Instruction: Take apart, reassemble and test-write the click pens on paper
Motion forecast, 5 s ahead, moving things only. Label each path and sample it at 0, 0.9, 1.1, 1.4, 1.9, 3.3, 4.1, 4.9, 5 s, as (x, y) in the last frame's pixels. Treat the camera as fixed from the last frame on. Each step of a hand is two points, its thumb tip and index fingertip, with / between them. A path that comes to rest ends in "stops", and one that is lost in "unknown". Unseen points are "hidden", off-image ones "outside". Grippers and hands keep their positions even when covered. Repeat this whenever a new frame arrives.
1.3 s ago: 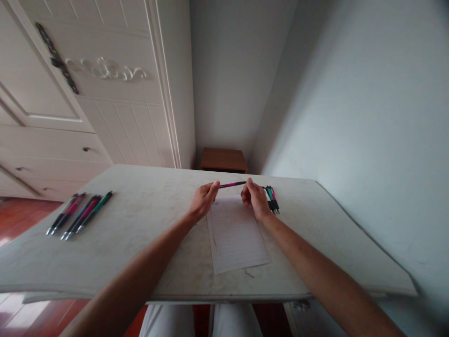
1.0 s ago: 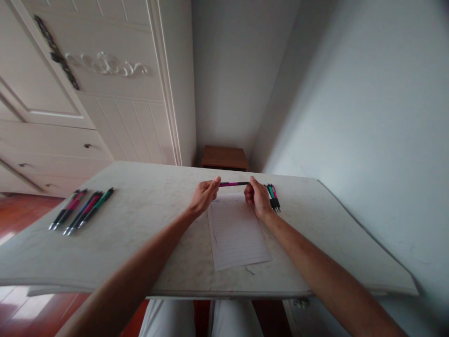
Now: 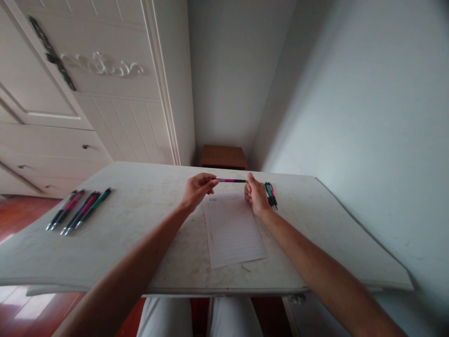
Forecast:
pink click pen barrel: (224, 181) (221, 181) (222, 179) (220, 182) (222, 181) (217, 181) (207, 176) stops
black pen grip section: (241, 181) (238, 183) (240, 182) (238, 183) (239, 182) (233, 183) (222, 178) stops
small silver pen tip: hidden hidden hidden hidden hidden (242, 183) (241, 180) (241, 191) (241, 192)
left hand: (219, 181)/(215, 180) (214, 176)/(213, 185) (220, 181)/(213, 178) (209, 173)/(209, 192) (219, 180)/(214, 185) (212, 174)/(209, 188) (204, 168)/(202, 180) stops
right hand: (250, 172)/(251, 191) (247, 174)/(249, 192) (249, 173)/(251, 191) (248, 174)/(250, 192) (248, 173)/(250, 191) (245, 176)/(244, 192) (245, 182)/(236, 179) (241, 190)/(237, 191) (241, 188)/(237, 188)

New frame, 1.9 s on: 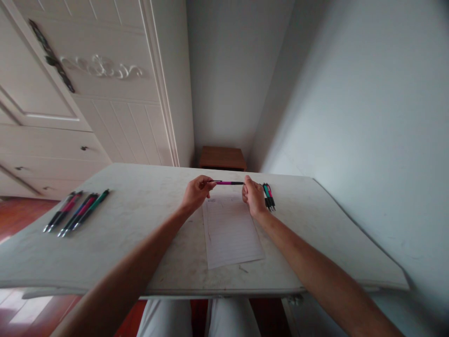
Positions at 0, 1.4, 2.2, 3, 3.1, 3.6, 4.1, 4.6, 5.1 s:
pink click pen barrel: (220, 183) (215, 182) (205, 177) (207, 179) (206, 179) (213, 182) (218, 186) stops
black pen grip section: (237, 183) (231, 184) (220, 179) (221, 181) (221, 182) (228, 185) (232, 191) stops
small silver pen tip: hidden (240, 184) (239, 181) (239, 192) (239, 193) hidden hidden hidden hidden
left hand: (217, 181)/(212, 186) (210, 175)/(207, 189) (202, 170)/(200, 181) (204, 172)/(201, 183) (204, 172)/(201, 183) (210, 174)/(207, 185) (215, 177)/(208, 190) (206, 173)/(206, 191) (210, 176)/(207, 189)
right hand: (246, 174)/(248, 192) (243, 177)/(242, 193) (243, 183)/(234, 180) (239, 191)/(236, 192) (239, 189)/(235, 189) (232, 184)/(230, 187) (230, 186)/(229, 197) (231, 187)/(229, 195) (232, 184)/(233, 195)

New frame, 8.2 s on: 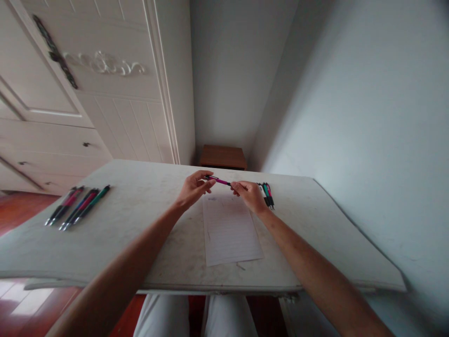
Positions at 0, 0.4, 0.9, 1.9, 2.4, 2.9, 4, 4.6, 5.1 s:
pink click pen barrel: (217, 180) (217, 181) (217, 181) (212, 184) (214, 183) (214, 184) (212, 179) (204, 182) (204, 188)
thin ink refill: hidden hidden hidden hidden hidden hidden (226, 180) (228, 186) (216, 196)
left hand: (216, 180)/(212, 174) (211, 175)/(205, 191) (215, 180)/(211, 175) (204, 171)/(200, 194) (218, 184)/(213, 178) (210, 174)/(211, 187) (209, 176)/(207, 180) (202, 182)/(202, 181) (199, 185)/(202, 186)
right hand: (232, 182)/(231, 192) (232, 182)/(230, 192) (232, 182)/(231, 191) (229, 188)/(230, 187) (231, 186)/(232, 186) (232, 186)/(232, 186) (237, 183)/(237, 183) (240, 185)/(238, 185) (239, 189)/(236, 189)

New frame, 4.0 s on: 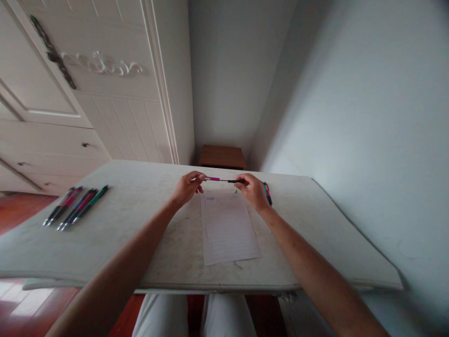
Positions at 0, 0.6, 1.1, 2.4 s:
pink click pen barrel: (210, 179) (203, 182) (202, 188) (199, 186)
black pen grip section: (236, 181) (238, 183) (236, 187) (232, 191)
thin ink refill: (224, 180) (226, 186) (214, 196) (214, 196)
left hand: (207, 175)/(205, 180) (201, 181)/(201, 181) (198, 185)/(200, 186) (195, 187)/(197, 186)
right hand: (235, 183)/(236, 182) (238, 185)/(237, 184) (237, 189)/(235, 189) (237, 191)/(232, 191)

